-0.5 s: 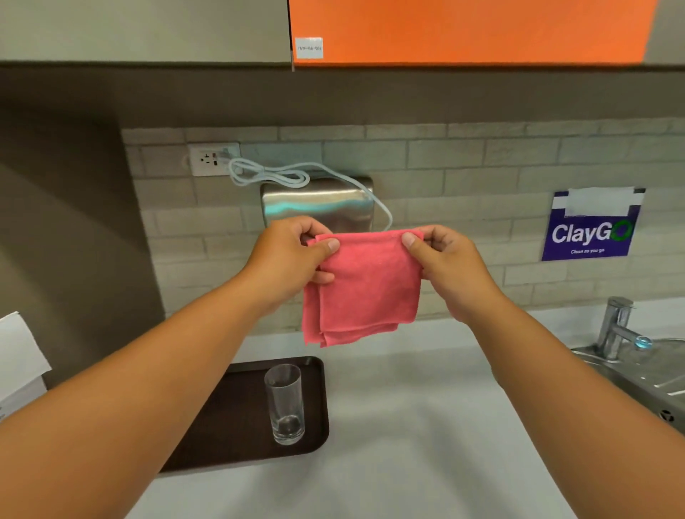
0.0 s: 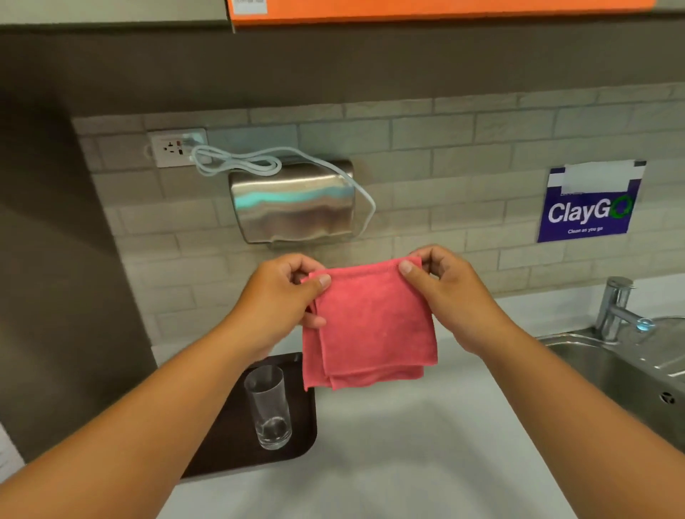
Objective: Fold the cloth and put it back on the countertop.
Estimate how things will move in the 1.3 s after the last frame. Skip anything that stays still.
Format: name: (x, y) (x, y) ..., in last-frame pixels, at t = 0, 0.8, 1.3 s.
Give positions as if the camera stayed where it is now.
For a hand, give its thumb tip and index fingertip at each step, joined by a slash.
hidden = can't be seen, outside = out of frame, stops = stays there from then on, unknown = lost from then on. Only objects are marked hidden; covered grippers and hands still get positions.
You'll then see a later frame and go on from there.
pink folded cloth: (371, 323) (375, 383) (369, 376)
left hand: (324, 279)/(327, 281) (348, 357)/(351, 356) (350, 353)/(347, 347)
right hand: (401, 262)/(404, 270) (387, 350)/(390, 351) (375, 346)/(373, 347)

